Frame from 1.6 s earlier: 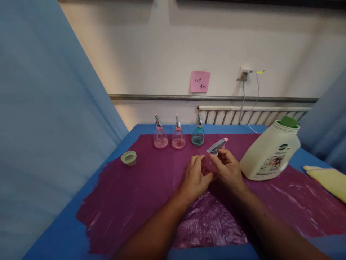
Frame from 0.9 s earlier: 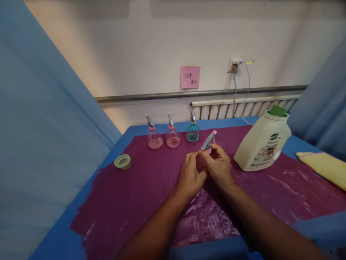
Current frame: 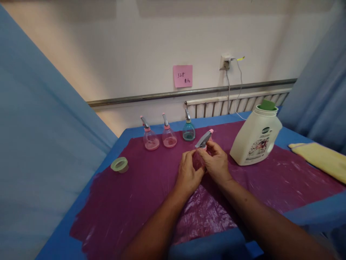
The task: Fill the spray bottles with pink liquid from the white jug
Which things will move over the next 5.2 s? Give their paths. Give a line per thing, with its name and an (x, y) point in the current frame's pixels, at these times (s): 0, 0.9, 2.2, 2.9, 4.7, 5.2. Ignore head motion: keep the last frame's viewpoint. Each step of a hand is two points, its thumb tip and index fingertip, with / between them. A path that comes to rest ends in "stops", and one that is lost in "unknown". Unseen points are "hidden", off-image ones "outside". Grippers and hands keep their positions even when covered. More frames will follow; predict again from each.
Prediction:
right hand: (198, 149)/(202, 144) (196, 150)/(200, 144) (249, 173)/(246, 166) (262, 189)/(257, 178) (220, 174)/(217, 170) (208, 160)/(213, 136)

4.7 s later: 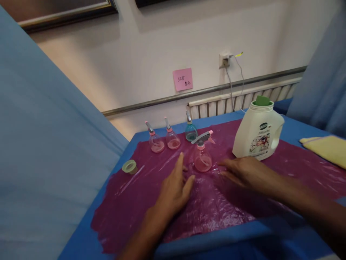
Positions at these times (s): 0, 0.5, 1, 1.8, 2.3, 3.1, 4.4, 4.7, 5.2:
grey and pink spray head with tube: (202, 139) (202, 139) (202, 139) (198, 142) (197, 142) (197, 142) (194, 147) stops
left hand: (191, 177)/(182, 155) (199, 163)/(186, 141) (199, 166)/(188, 146) (196, 166)/(190, 152) (199, 165)/(190, 150) (200, 163)/(192, 150) (194, 154)/(189, 145) (194, 153)/(186, 146) (194, 154)/(187, 147)
right hand: (218, 172)/(215, 168) (205, 158)/(206, 135) (208, 159)/(207, 139) (205, 154)/(208, 161) (205, 152)/(203, 152) (203, 158)/(199, 147) (196, 168)/(194, 151) stops

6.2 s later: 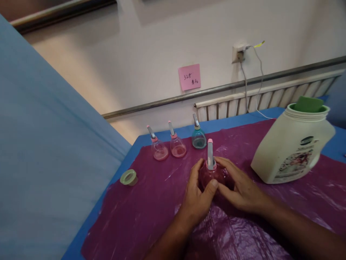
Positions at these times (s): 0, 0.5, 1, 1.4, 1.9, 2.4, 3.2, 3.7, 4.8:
grey and pink spray head with tube: (210, 155) (215, 156) (215, 156) (213, 156) (209, 155) (208, 156) (215, 161) (213, 150) (165, 209)
left hand: (214, 181)/(202, 160) (224, 190)/(210, 162) (225, 190)/(212, 164) (225, 187)/(212, 162) (222, 184)/(210, 159) (222, 184)/(214, 160) (222, 185)/(211, 161) (221, 185)/(210, 159) unknown
right hand: (217, 182)/(212, 159) (222, 178)/(219, 164) (216, 169)/(215, 165) (214, 170)/(213, 163) (214, 166)/(211, 159) (214, 165)/(210, 158) (215, 166)/(208, 160) (208, 157)/(209, 149) (164, 201)/(156, 202)

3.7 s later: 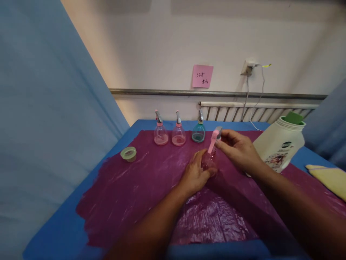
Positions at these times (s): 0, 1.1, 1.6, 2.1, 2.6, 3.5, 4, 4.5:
grey and pink spray head with tube: (216, 138) (166, 179) (141, 186) (143, 177) stops
white jug with green spout: (279, 145) (279, 145) (279, 145) (279, 145) (279, 145) (279, 145) (279, 145) (268, 142)
right hand: (213, 141)/(213, 137) (168, 172)/(159, 173) (142, 181)/(136, 184) (214, 170)/(207, 161) (258, 184)/(252, 177) (318, 177)/(294, 177) (297, 148)/(305, 141) (277, 151)/(278, 148)

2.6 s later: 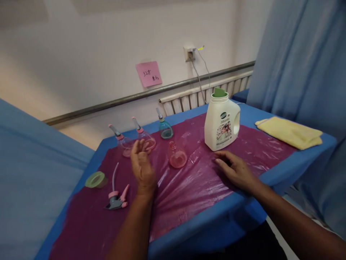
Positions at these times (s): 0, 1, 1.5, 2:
left hand: (141, 153)/(139, 141) (116, 218)/(118, 214) (165, 179)/(153, 163) (182, 158)/(166, 143)
right hand: (217, 160)/(213, 156) (250, 138)/(238, 143) (238, 118)/(243, 110) (230, 124)/(230, 121)

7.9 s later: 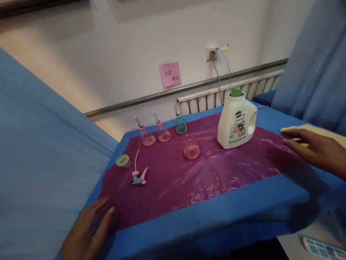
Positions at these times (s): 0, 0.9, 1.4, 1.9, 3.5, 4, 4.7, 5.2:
clear pink spray bottle body: (191, 149) (190, 147) (183, 147) (178, 146) (168, 146) (164, 147) (164, 146) (164, 144)
white jug with green spout: (237, 121) (227, 122) (221, 122) (230, 124) hidden (216, 130) stops
left hand: (111, 212)/(111, 199) (196, 153)/(184, 140) (188, 153)/(175, 140) (183, 149)/(171, 138) (171, 155)/(164, 137) (169, 155)/(162, 137) (166, 156)/(161, 136) (163, 155)/(163, 134)

